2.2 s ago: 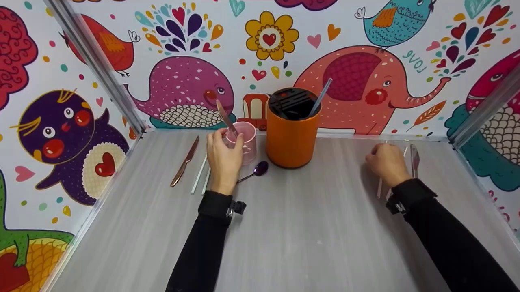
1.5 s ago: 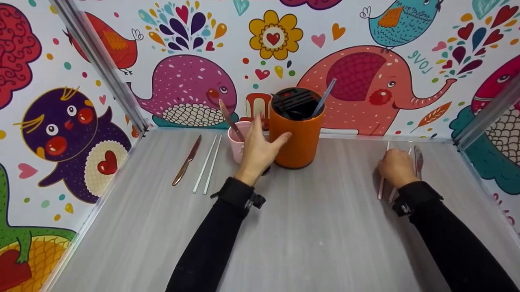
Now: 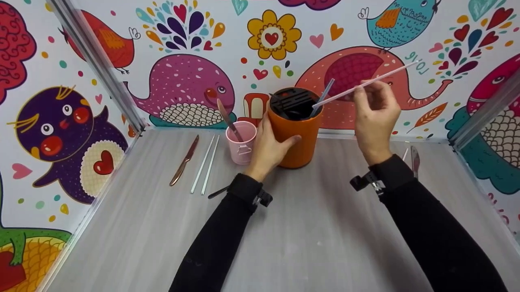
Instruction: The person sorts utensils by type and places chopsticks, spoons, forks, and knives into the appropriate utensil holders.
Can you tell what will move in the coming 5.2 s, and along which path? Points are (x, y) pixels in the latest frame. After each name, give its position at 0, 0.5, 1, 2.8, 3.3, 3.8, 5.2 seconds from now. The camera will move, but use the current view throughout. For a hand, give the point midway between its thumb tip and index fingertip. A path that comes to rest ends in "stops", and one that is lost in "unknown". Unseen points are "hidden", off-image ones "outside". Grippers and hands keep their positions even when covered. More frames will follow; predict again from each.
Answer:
pink chopstick: (366, 84) (333, 93) (328, 92) (323, 97) stops
pink chopstick: (404, 158) (404, 158) (404, 158) (404, 158) (397, 176) (384, 168) (347, 90)
right hand: (358, 89) (326, 102) (319, 110) (396, 171) (396, 171) (380, 164) (336, 99)

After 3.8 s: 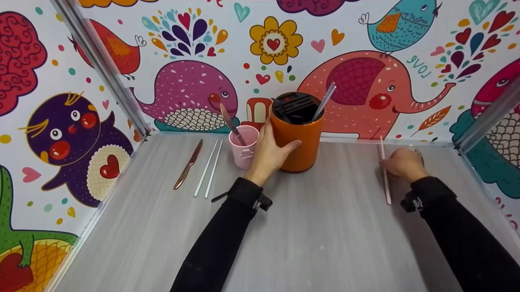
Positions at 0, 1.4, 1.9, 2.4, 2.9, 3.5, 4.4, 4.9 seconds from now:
pink chopstick: (385, 171) (347, 94) (332, 97) (323, 103) hidden hidden hidden hidden
right hand: (383, 168) (337, 103) (322, 112) (325, 118) (327, 131) (337, 151) (412, 182) unknown

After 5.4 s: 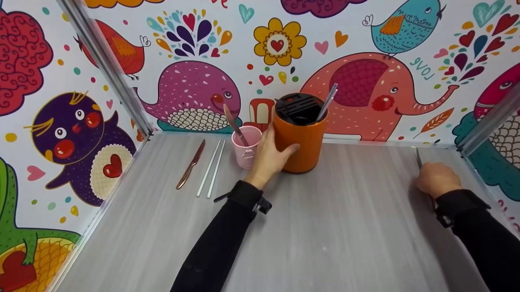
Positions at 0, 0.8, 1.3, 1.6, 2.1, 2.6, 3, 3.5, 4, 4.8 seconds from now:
silver table knife: (424, 176) (368, 177) (306, 176) (270, 156) (259, 123) (253, 120) (246, 123) (247, 128) (256, 125) (240, 131)
left hand: (285, 135) (247, 138) (228, 143) (233, 148) (242, 148) stops
right hand: (420, 189) (374, 192) (316, 190) (282, 172) (260, 136) (251, 131) (246, 138) (248, 145) (253, 144) (260, 157)

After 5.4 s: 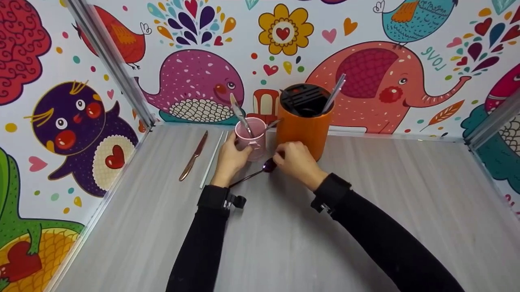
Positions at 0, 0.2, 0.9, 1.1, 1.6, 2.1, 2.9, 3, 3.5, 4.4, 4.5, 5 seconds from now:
purple metal spoon: (252, 175) (252, 175) (252, 175) (252, 175) (252, 175) (252, 175) (254, 175) (254, 174) (254, 174) (266, 165) (266, 161) (254, 121)
left hand: (245, 141) (245, 141) (245, 141) (245, 141) (243, 141) (240, 142) (255, 177) (255, 181) (248, 182) (268, 171) (270, 165) (274, 115)
right hand: (274, 159) (272, 165) (270, 168) (281, 154) (329, 123) (314, 130) (319, 130) (318, 131) stops

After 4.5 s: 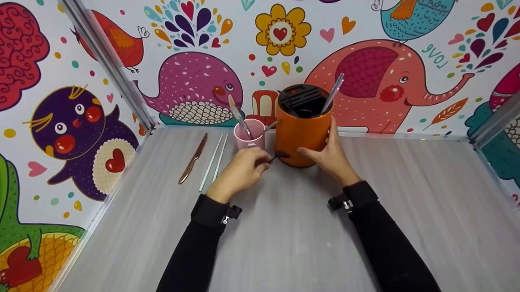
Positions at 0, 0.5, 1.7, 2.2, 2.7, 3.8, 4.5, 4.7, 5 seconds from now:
purple metal spoon: (265, 163) (251, 123) (285, 103) stops
pale green chopstick: (219, 162) (219, 162) (219, 162) (219, 162) (219, 162) hidden (221, 162) (220, 163) (221, 149)
left hand: (270, 167) (271, 116) (299, 113) (297, 117) (297, 115) (232, 134) (216, 166) (219, 166) (221, 153)

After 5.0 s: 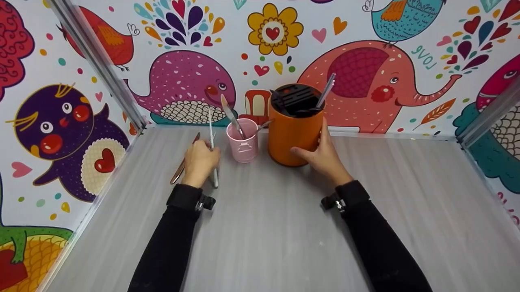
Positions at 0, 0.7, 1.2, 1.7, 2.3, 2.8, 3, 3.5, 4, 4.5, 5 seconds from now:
pale green chopstick: (213, 149) (231, 121) (244, 97) (284, 83) (299, 88) (309, 88) (311, 91) (306, 96) (300, 98) stops
left hand: (213, 153) (233, 128) (252, 103) (288, 88) (302, 92) (310, 96) (311, 99) (307, 98) (287, 98) (228, 125) (203, 165)

